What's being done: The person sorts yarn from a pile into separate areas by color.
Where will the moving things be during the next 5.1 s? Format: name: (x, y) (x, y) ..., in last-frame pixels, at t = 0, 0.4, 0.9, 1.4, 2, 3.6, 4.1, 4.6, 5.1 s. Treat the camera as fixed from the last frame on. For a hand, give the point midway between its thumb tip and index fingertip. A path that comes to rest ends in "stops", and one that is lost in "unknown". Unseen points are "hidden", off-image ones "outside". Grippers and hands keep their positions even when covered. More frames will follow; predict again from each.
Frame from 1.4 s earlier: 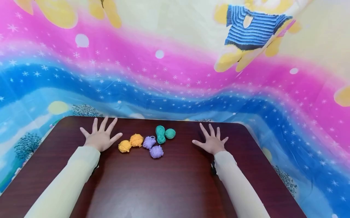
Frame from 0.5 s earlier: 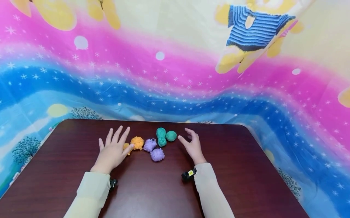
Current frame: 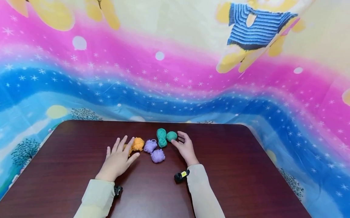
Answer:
round green yarn ball: (172, 136) (172, 136) (172, 136) (171, 136) (172, 136) (211, 134) (216, 137) stops
right hand: (177, 136) (176, 134) (174, 135) (175, 134) (174, 135) (214, 133) (219, 137) (219, 138) (222, 136)

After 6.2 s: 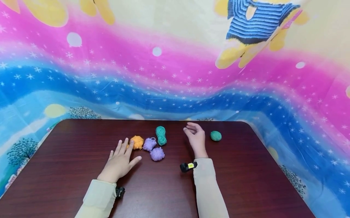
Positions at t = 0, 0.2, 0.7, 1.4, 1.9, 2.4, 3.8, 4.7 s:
oblong green yarn skein: (161, 136) (161, 136) (161, 136) (161, 135) (162, 135) (164, 135) (192, 128) (206, 133)
right hand: (188, 126) (180, 128) (168, 134) (163, 138) (165, 138) (169, 136) (196, 130) (210, 133)

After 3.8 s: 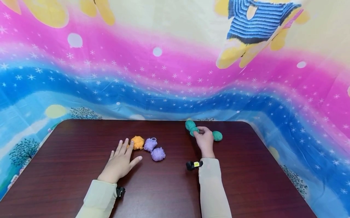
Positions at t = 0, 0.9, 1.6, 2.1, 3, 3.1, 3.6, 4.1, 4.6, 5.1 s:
oblong green yarn skein: (192, 128) (206, 133) (210, 135) stops
right hand: (197, 130) (211, 133) (215, 136) (217, 136) (187, 133) (183, 135) (171, 145) (162, 153) (159, 155) (159, 155)

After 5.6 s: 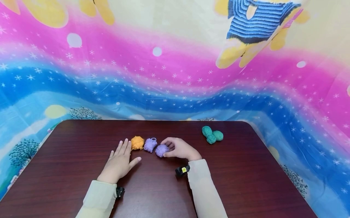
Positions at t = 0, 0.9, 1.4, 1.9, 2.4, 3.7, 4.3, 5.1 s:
purple yarn ball: (162, 151) (172, 137) (179, 133) stops
right hand: (163, 151) (174, 137) (181, 133) (185, 133) (186, 134) (168, 135) (157, 142) (153, 146)

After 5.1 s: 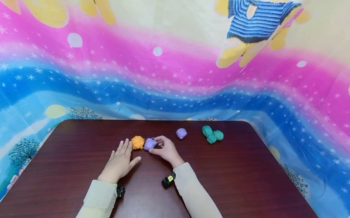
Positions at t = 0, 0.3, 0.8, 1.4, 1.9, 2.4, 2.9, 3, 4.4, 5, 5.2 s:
purple yarn ball with loop: (150, 144) (150, 144) (150, 143) (150, 142) (151, 143) (153, 143) (163, 139) (163, 139) (171, 135) stops
right hand: (153, 146) (153, 145) (154, 145) (152, 144) (152, 145) (155, 145) (164, 140) (166, 139) (175, 136) (170, 135) (167, 136)

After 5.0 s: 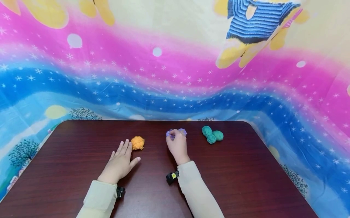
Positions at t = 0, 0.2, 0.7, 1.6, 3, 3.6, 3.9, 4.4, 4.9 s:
orange yarn ball: (138, 143) (138, 143) (138, 143) (138, 143) (137, 142) (137, 142) (138, 141) (142, 135) (147, 132)
left hand: (136, 151) (136, 151) (131, 149) (127, 149) (126, 149) unknown
right hand: (170, 135) (166, 136) (160, 141) (146, 143) (138, 142) (138, 142) (139, 141) (144, 134) (148, 132)

